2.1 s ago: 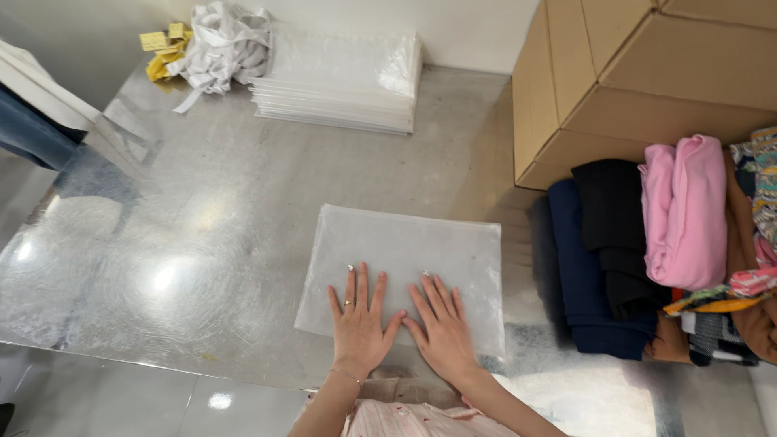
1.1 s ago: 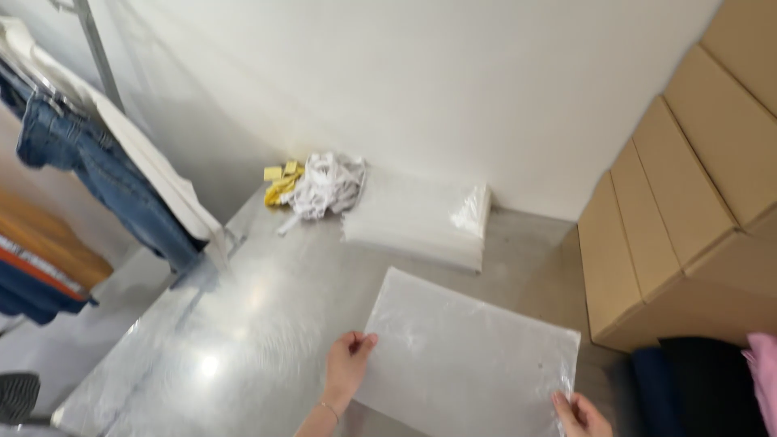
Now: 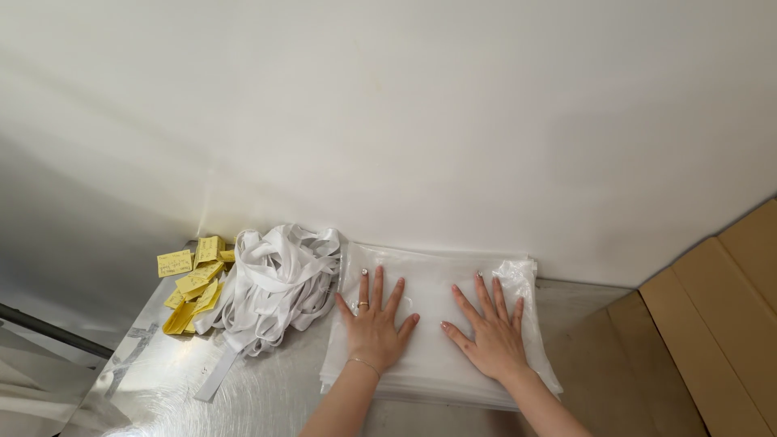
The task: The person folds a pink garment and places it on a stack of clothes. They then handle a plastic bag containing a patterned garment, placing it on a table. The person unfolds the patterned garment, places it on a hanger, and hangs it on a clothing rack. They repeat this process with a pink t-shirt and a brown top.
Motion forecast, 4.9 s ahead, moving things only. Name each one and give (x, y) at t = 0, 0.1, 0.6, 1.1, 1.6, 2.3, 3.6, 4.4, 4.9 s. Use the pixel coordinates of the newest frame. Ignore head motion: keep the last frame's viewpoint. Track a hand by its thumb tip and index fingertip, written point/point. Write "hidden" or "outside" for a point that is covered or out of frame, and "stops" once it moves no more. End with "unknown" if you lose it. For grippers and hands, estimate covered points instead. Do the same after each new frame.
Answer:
clear plastic bag: (437, 316) (437, 316) (423, 309) (423, 309) (423, 309) (423, 309) (423, 309) (423, 309) hidden
left hand: (417, 315)/(401, 278) (417, 313)/(401, 278) (446, 340)/(420, 295) outside outside outside outside unknown
right hand: (444, 325)/(453, 287) (445, 323)/(453, 285) (631, 365)/(604, 350) outside unknown

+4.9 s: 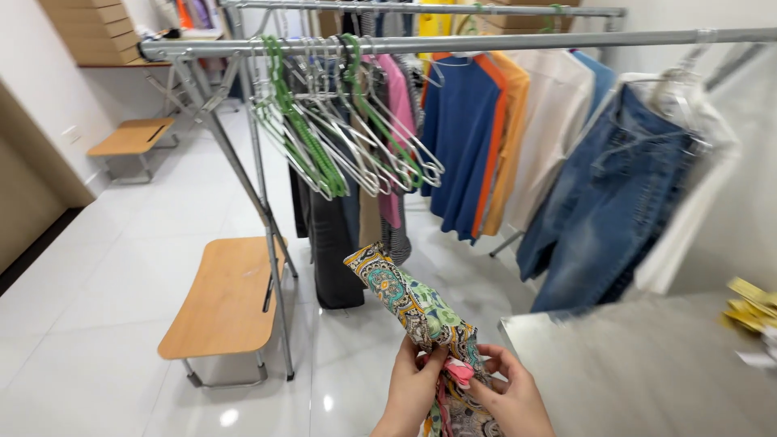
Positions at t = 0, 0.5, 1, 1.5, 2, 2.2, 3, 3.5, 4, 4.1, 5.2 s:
colorful patterned top: (431, 334) (425, 315) (355, 308) (268, 312) (310, 305) (332, 289) (374, 306) (367, 342) (400, 322) (387, 331) (215, 305)
left hand: (444, 344)/(438, 330) (422, 348)/(389, 294) (299, 305)/(300, 306) (190, 295)/(189, 299) (244, 247)/(251, 255) (299, 248)/(276, 236) (348, 311)/(351, 319) (383, 302)/(374, 286) (352, 326)/(340, 315) (332, 320)/(324, 316) (145, 358)/(143, 324)
right hand: (464, 380)/(476, 349) (432, 314)/(415, 321) (370, 317)/(364, 297) (315, 304)/(320, 303) (375, 271)/(367, 272) (377, 259)/(370, 265) (448, 203)/(437, 211) (397, 301)/(396, 322) (429, 261)/(423, 267) (411, 276)/(415, 254) (207, 238)/(216, 252)

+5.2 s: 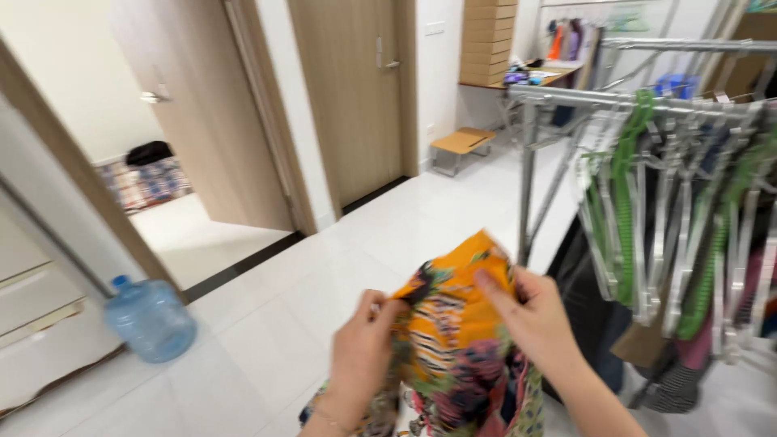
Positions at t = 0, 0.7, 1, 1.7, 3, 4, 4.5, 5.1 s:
colorful patterned top: (455, 346) (576, 427) outside outside outside (577, 402) (563, 434) (570, 402)
white wire hanger: hidden hidden hidden hidden (745, 227) outside outside outside
left hand: (390, 332)/(403, 307) (581, 371)/(576, 341) (557, 380)/(601, 390) (523, 388)/(583, 422) (550, 344)/(571, 331) (536, 324)/(574, 301) (554, 352)/(582, 339) outside
right hand: (479, 277)/(478, 291) (587, 371)/(583, 395) (626, 409)/(602, 389) outside (740, 251)/(733, 261) outside unknown

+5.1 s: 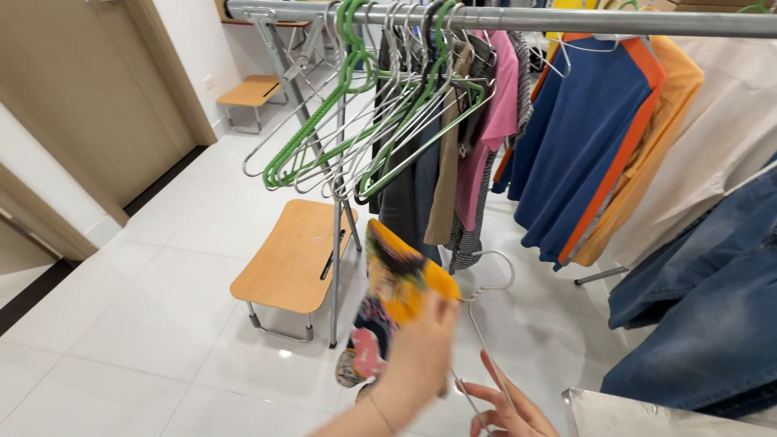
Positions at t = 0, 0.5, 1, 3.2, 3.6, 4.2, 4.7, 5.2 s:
colorful patterned top: (388, 303) (427, 368) (406, 404) outside outside (775, 274) stops
white wire hanger: (476, 334) (519, 368) (441, 331) outside outside outside hidden hidden
left hand: (433, 357)/(445, 298) (442, 326)/(427, 329) (365, 310)/(372, 306) unknown
right hand: (502, 391)/(487, 357) (581, 411)/(515, 391) outside/(562, 426) outside outside outside unknown

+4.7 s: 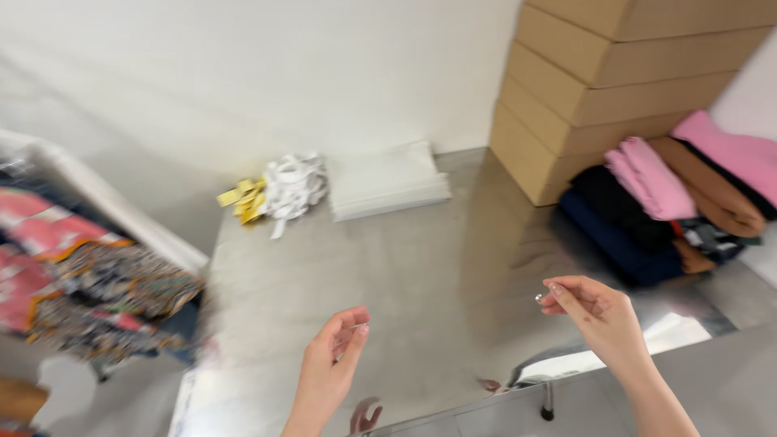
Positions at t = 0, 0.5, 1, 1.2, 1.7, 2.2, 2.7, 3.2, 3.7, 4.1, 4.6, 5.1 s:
pink t-shirt: (649, 178) (649, 178) (636, 173) (642, 176) (491, 228) outside outside outside outside outside outside outside
left hand: (362, 330)/(368, 315) (485, 273)/(482, 264) (522, 256)/(518, 249) (521, 262)/(516, 256) (476, 257)/(449, 260) outside outside outside unknown
right hand: (555, 289)/(544, 290) (694, 245)/(686, 241) (634, 213)/(668, 186) (651, 190)/(668, 191) (524, 248)/(507, 232) outside outside outside outside outside unknown

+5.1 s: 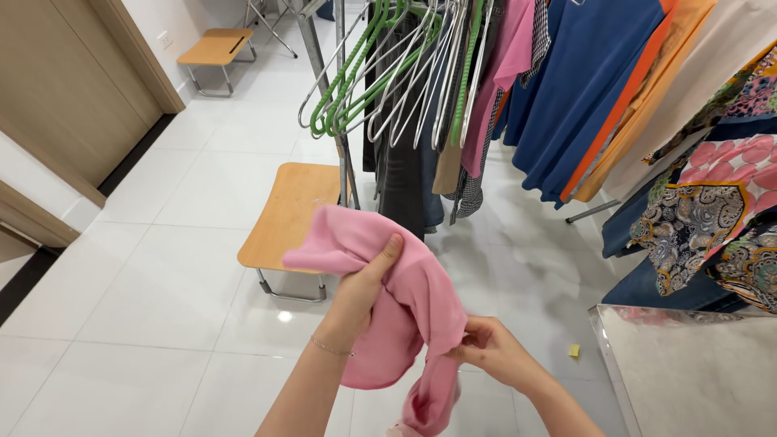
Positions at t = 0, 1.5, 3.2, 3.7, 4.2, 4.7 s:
pink t-shirt: (395, 303) (393, 263) (441, 280) (394, 336) (451, 341) (548, 335)
white wire hanger: hidden (475, 48) (502, 292) (482, 323) (514, 314) (587, 257)
left hand: (400, 236)/(404, 245) (360, 214)/(378, 202) (452, 289)/(485, 256) (421, 284)/(405, 287) (446, 295)/(425, 298) (411, 227)/(398, 219)
right hand: (443, 350)/(434, 345) (460, 80)/(463, 101) (549, 403)/(534, 354) (529, 402)/(518, 408) (569, 348)/(578, 349) (655, 297)/(659, 304)

